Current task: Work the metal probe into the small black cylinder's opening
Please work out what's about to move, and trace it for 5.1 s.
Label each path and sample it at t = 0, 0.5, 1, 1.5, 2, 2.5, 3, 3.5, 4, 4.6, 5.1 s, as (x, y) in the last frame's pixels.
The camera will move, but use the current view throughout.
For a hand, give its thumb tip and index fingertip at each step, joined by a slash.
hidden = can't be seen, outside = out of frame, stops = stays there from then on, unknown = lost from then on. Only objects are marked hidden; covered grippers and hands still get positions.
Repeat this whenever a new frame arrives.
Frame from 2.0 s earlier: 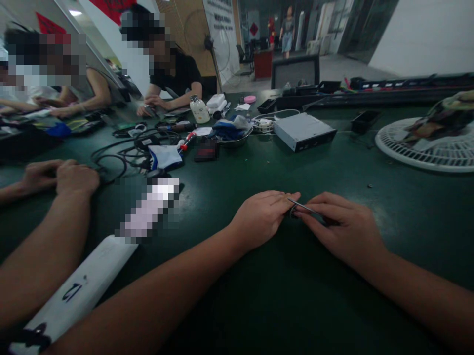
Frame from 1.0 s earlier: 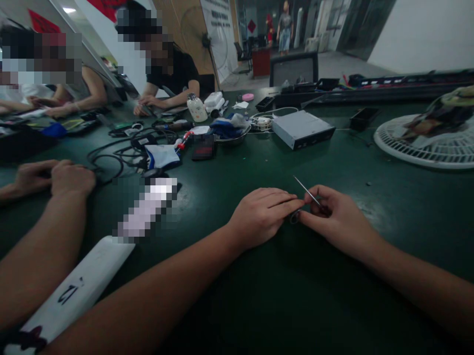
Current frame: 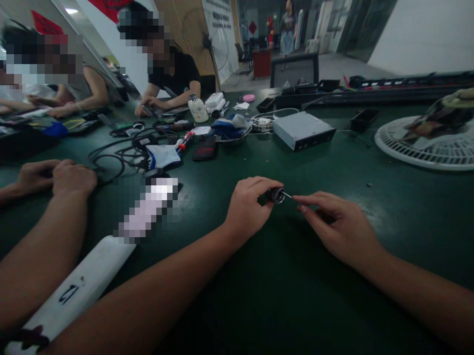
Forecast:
small black cylindrical plug: (274, 195) (274, 195) (274, 196) (275, 197) (275, 201) (270, 197) (269, 202) (273, 218) (275, 220) (279, 230) (284, 243)
thin metal probe with black handle: (304, 204) (303, 207) (302, 210) (302, 212) (301, 214) (291, 209) (299, 211) (310, 211) (304, 215) (335, 219) (316, 221)
left hand: (274, 197)/(282, 187) (273, 196)/(283, 186) (274, 197)/(282, 188) (274, 198)/(283, 189) (271, 206)/(284, 195) (273, 203)/(267, 195) (272, 203)/(265, 204) (280, 219)/(269, 218) (282, 220)/(272, 220) (287, 232)/(275, 228) (289, 246)/(281, 233)
right hand: (304, 210)/(292, 201) (303, 212)/(290, 205) (303, 215)/(287, 208) (302, 216)/(287, 208) (301, 218)/(284, 211) (290, 220)/(288, 212) (295, 222)/(304, 227) (299, 221)/(303, 226) (293, 224)/(302, 232) (297, 231)/(335, 245) (293, 240)/(319, 243)

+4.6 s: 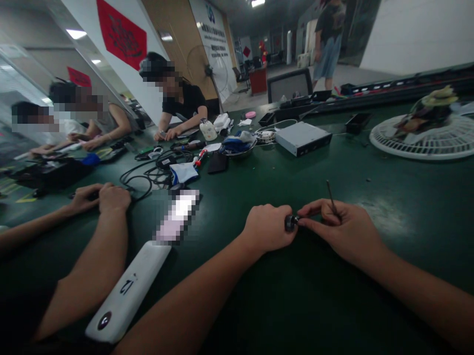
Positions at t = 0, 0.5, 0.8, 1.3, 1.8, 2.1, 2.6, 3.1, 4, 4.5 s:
small black cylindrical plug: (290, 223) (295, 234) (282, 217) (278, 213) (282, 216) (281, 217) (282, 218) (282, 218) (282, 218) (284, 221)
thin metal probe with black handle: (334, 207) (320, 211) (309, 208) (305, 219) (305, 227) (306, 221) (307, 223) (307, 223) (309, 226) (311, 229)
left hand: (297, 225)/(287, 223) (300, 236)/(292, 228) (291, 215)/(282, 219) (286, 211)/(277, 214) (287, 215)/(279, 216) (286, 217)/(279, 216) (287, 219)/(279, 217) (287, 218)/(279, 217) (288, 217)/(279, 218) (290, 221)/(281, 219)
right hand: (305, 221)/(337, 228) (302, 229)/(324, 228) (304, 215)/(301, 198) (306, 223)/(291, 217) (304, 230)/(288, 224) (307, 224)/(292, 216) (307, 226)/(291, 218) (307, 228)/(290, 219) (308, 228)/(292, 221) (312, 232)/(293, 222)

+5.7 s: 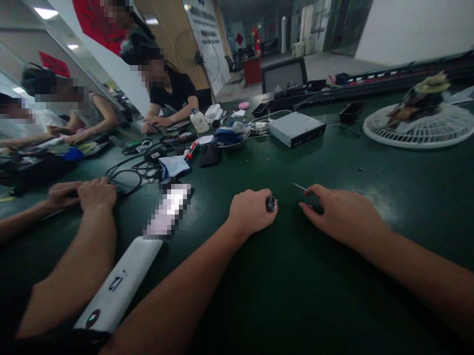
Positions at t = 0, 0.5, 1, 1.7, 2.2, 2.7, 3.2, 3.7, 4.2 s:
small black cylindrical plug: (270, 204) (271, 205) (271, 205) (276, 209) (283, 219) (285, 224) (278, 216) (269, 207) (270, 207)
thin metal probe with black handle: (310, 192) (304, 206) (303, 206) (301, 206) (302, 208) (299, 213) (298, 213) stops
left hand: (276, 203)/(268, 206) (276, 204)/(269, 207) (276, 204)/(269, 207) (280, 210)/(271, 209) (289, 222)/(279, 217) (290, 229)/(285, 224) (284, 220)/(278, 218) (277, 208)/(270, 210) (278, 208)/(270, 209)
right hand: (303, 205)/(308, 198) (299, 210)/(301, 206) (294, 215)/(295, 210) (288, 218)/(284, 216) (291, 219)/(290, 218) (291, 224)/(292, 223) (291, 221)/(289, 212) (292, 216)/(287, 214) (293, 220)/(287, 219)

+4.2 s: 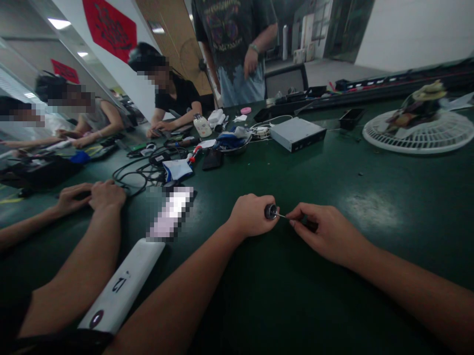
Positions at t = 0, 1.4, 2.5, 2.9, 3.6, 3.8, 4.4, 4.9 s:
small black cylindrical plug: (271, 211) (275, 213) (271, 210) (275, 214) (281, 209) (283, 211) (286, 204) (288, 203)
thin metal probe with black handle: (296, 220) (297, 222) (297, 213) (302, 215) (302, 204) (300, 202) (299, 212) (297, 202)
left hand: (279, 212)/(271, 213) (278, 216)/(272, 213) (276, 210)/(269, 211) (280, 214)/(273, 214) (288, 210)/(283, 209) (288, 213)/(284, 210) (285, 218)/(290, 196) (181, 221)/(147, 207)
right hand: (294, 224)/(288, 222) (296, 225)/(283, 220) (292, 220)/(296, 218) (297, 219)/(291, 216) (293, 210)/(288, 209) (292, 211)/(291, 210) (289, 215)/(287, 203) (291, 209)/(289, 201)

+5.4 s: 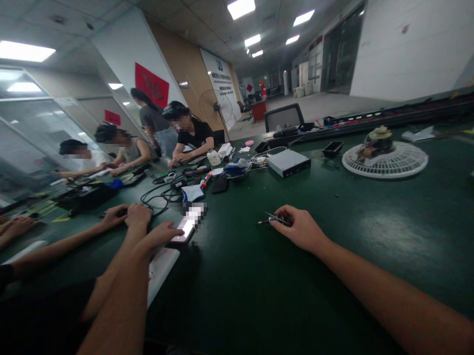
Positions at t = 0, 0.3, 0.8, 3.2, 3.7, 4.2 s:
smartphone with lit screen: (188, 227) (188, 226) (188, 225) hidden (186, 225) (198, 220)

